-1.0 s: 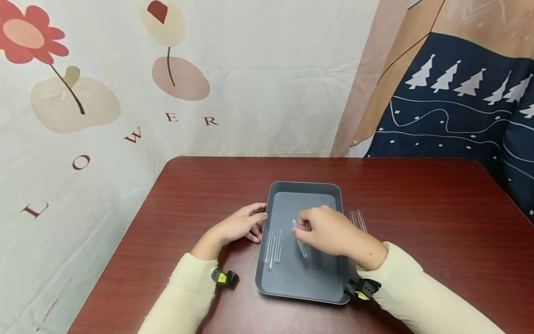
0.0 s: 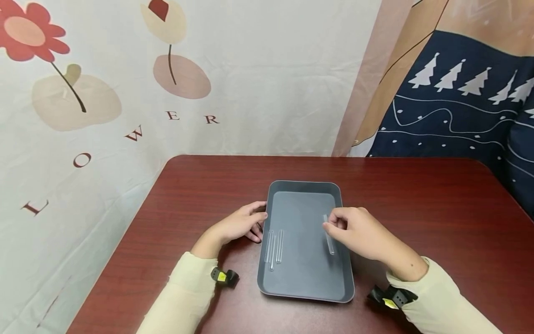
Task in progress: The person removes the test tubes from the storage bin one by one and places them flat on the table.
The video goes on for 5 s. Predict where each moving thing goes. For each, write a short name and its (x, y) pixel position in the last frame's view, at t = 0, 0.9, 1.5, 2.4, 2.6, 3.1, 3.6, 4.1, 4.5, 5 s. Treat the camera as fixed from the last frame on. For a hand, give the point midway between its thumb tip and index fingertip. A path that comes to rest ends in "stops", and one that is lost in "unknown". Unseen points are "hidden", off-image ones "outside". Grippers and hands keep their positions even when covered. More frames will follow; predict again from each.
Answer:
clear glass test tube: (329, 235) (344, 226) (357, 219) (371, 220) (371, 221) (372, 224) stops
right hand: (321, 231) (336, 223) (350, 215) (366, 218) (367, 219) (366, 221) (365, 223) (364, 223) (364, 222) (364, 217)

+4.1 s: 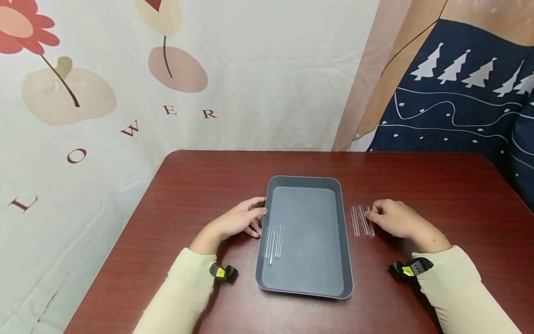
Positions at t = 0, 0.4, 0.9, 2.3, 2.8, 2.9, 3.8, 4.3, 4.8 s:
right hand: (364, 219) (364, 218) (364, 213) (343, 212) (330, 223) (328, 224) (288, 221) (279, 216) (274, 218)

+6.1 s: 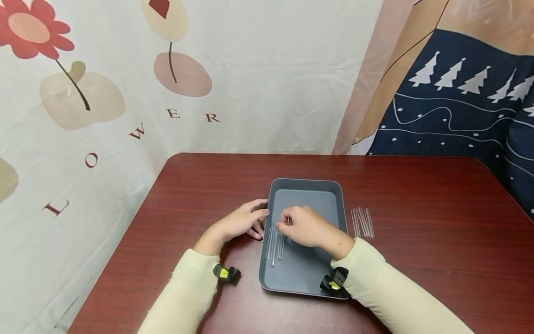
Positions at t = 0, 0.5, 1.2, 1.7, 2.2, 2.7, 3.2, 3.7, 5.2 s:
clear glass test tube: (281, 244) (281, 244) (280, 243) (280, 243) (285, 244) (285, 243) (285, 244) (283, 242) (292, 235)
right hand: (273, 229) (275, 237) (277, 240) (278, 241) (279, 242) (279, 243) (279, 243) (277, 240) (286, 234)

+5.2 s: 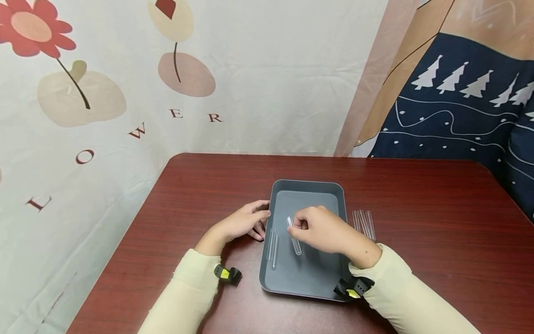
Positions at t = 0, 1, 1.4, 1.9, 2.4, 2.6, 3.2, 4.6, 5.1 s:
clear glass test tube: (294, 236) (305, 233) (315, 229) (326, 226) (338, 223) (344, 223) (359, 218) (376, 218) (377, 221)
right hand: (287, 235) (299, 232) (310, 229) (321, 225) (333, 223) (339, 223) (353, 216) (373, 218) (374, 221)

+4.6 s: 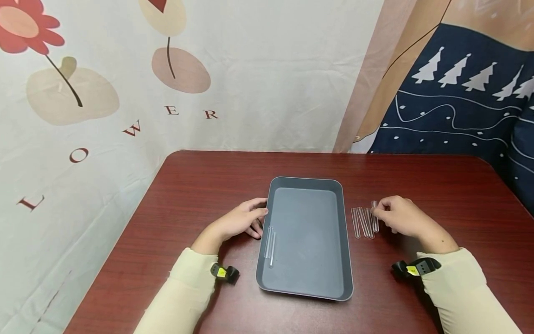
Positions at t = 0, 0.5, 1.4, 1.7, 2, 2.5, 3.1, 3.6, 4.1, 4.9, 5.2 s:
right hand: (372, 216) (373, 219) (373, 220) (372, 220) (372, 221) (371, 220) (372, 220) (371, 219) (374, 215) (366, 208) (361, 208)

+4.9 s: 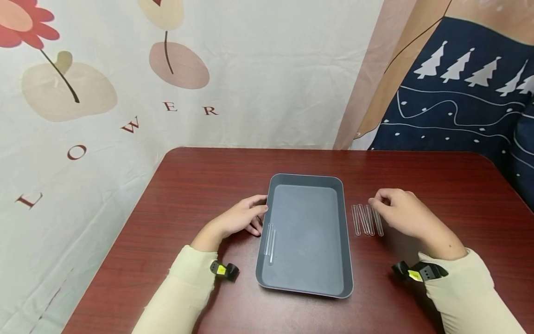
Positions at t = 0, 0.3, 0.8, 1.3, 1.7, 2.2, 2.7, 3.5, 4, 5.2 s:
right hand: (366, 206) (361, 205) (356, 204) (348, 206) (331, 212) (312, 213) (291, 223) (270, 237) (270, 240) (270, 244)

